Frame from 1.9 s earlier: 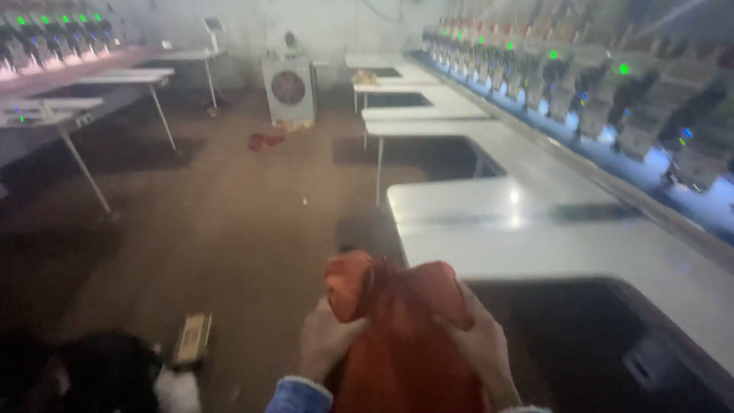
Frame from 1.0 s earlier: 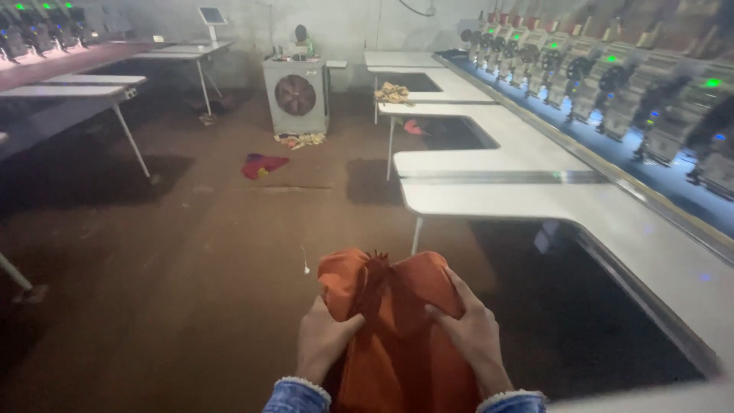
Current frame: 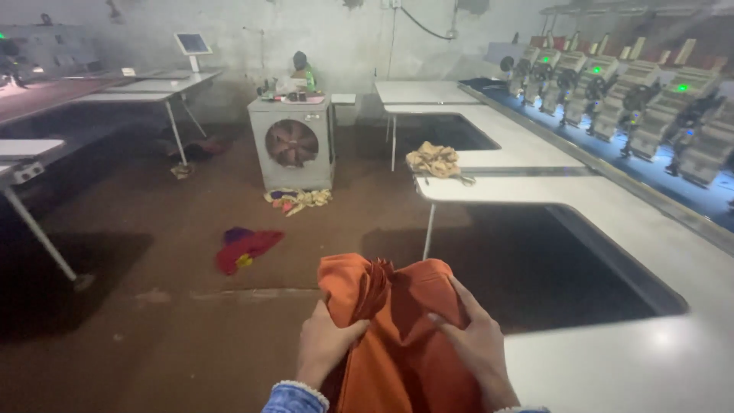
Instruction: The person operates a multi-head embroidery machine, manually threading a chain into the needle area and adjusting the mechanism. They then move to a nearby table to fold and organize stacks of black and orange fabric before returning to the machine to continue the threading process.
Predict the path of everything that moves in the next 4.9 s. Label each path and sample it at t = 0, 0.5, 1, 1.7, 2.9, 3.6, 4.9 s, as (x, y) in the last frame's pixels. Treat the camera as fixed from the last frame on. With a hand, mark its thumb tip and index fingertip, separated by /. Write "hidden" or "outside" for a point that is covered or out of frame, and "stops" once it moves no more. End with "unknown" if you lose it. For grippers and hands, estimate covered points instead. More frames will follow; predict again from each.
folded orange fabric: (401, 337) (363, 175) (363, 126) (364, 91) (374, 66) (385, 65) (386, 80)
left hand: (365, 322)/(333, 297) (349, 171)/(336, 169) (353, 120)/(345, 123) (358, 89)/(352, 91) (371, 67)/(369, 69) (385, 67)/(383, 69) (380, 87)/(378, 87)
right hand: (431, 316)/(449, 274) (382, 171)/(395, 157) (377, 122)/(386, 114) (374, 89)/(381, 84) (381, 66)/(386, 65) (392, 65)/(397, 66) (388, 85)/(389, 85)

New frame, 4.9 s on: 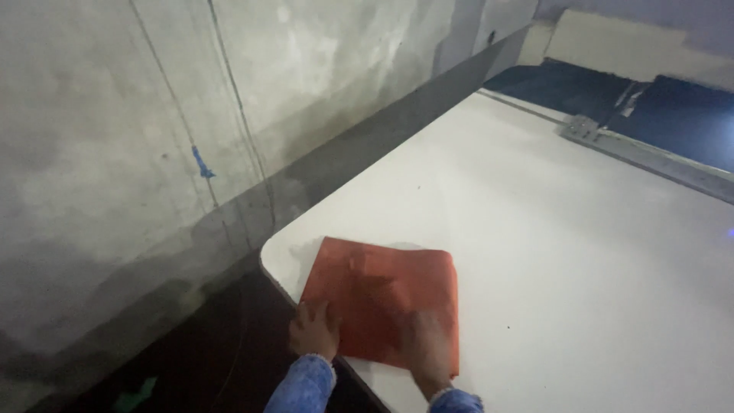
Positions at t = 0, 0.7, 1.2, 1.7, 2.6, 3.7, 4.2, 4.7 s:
folded orange fabric: (381, 304) (435, 326) (436, 330) (433, 335) (548, 406) stops
left hand: (337, 316)/(317, 304) (313, 311)/(292, 290) (396, 332)/(374, 291) (409, 309)/(390, 275) outside unknown
right hand: (410, 329)/(416, 324) (571, 409)/outside (451, 373)/(483, 342) (478, 355)/(491, 349) outside unknown

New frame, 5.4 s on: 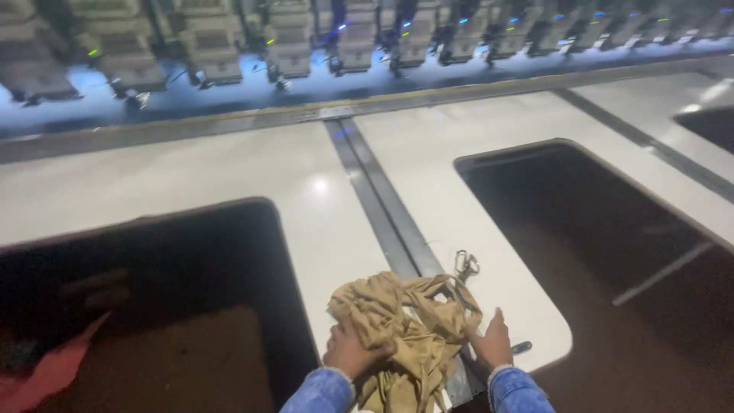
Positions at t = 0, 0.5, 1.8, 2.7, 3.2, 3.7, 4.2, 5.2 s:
bundle of beige fabric strips: (401, 335) (383, 335) (108, 382) outside hidden hidden hidden hidden
left hand: (395, 355)/(339, 310) (375, 361)/(350, 309) outside/(27, 395) unknown
right hand: (464, 326)/(499, 309) (405, 350)/(402, 345) outside/(93, 380) outside unknown

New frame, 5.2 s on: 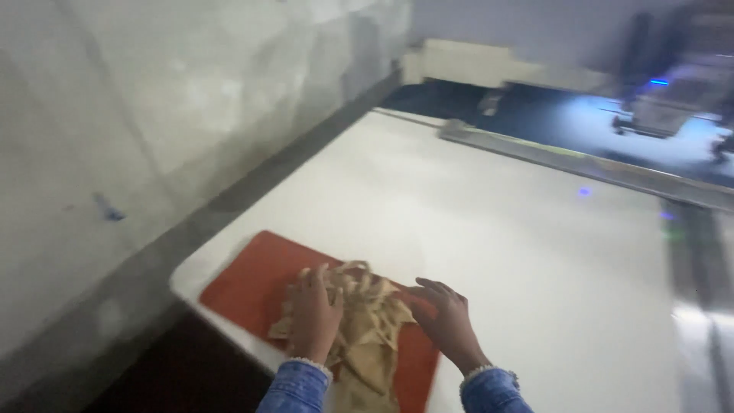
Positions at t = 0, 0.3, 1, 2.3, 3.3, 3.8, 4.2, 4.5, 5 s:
left hand: (339, 290)/(330, 267) (464, 315)/(455, 288) outside outside outside outside outside outside outside
right hand: (414, 304)/(407, 293) (526, 347)/(525, 333) outside outside outside outside outside outside outside

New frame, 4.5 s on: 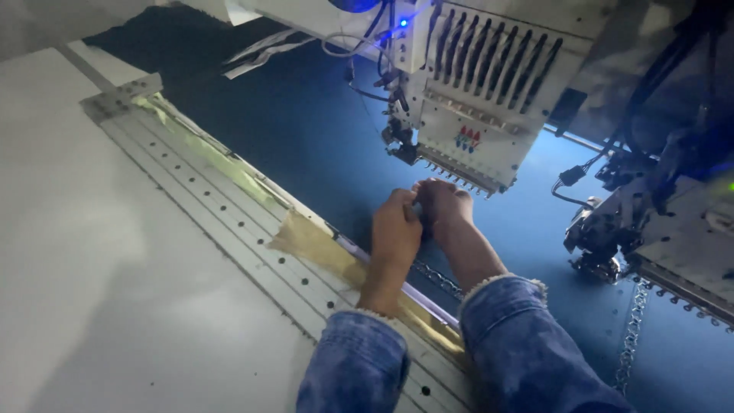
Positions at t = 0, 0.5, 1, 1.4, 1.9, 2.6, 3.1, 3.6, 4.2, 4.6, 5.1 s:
left hand: (411, 210)/(415, 197) (425, 209)/(422, 213) (411, 217)/(427, 220) (418, 225)/(426, 232) (413, 229)/(418, 239) (544, 353)/(536, 359) outside outside outside (635, 402)/(621, 405) (615, 385)/(608, 375)
right hand: (426, 180)/(421, 185) (424, 277)/(404, 273) (435, 164)/(426, 167) (438, 160)/(440, 168) (440, 195)/(432, 194) outside/(579, 406) outside outside outside outside outside/(666, 382)

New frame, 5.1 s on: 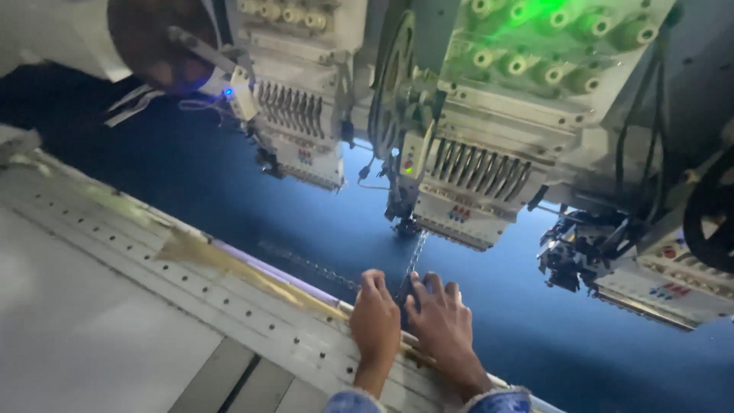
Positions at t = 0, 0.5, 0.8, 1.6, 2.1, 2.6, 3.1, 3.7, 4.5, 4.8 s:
left hand: (380, 287)/(382, 284) (377, 292)/(377, 281) (374, 284)/(378, 279) (375, 282)/(375, 278) (371, 278)/(378, 271) (376, 242)/(391, 219) (382, 243)/(392, 221) stops
right hand: (405, 300)/(413, 280) (409, 239)/(403, 257) (389, 217)/(387, 216) (363, 188)/(368, 207) (386, 267)/(386, 251) (379, 254)/(397, 226) (383, 255)/(395, 225) (385, 255)/(393, 226) (389, 254)/(405, 229) (389, 260)/(405, 239)

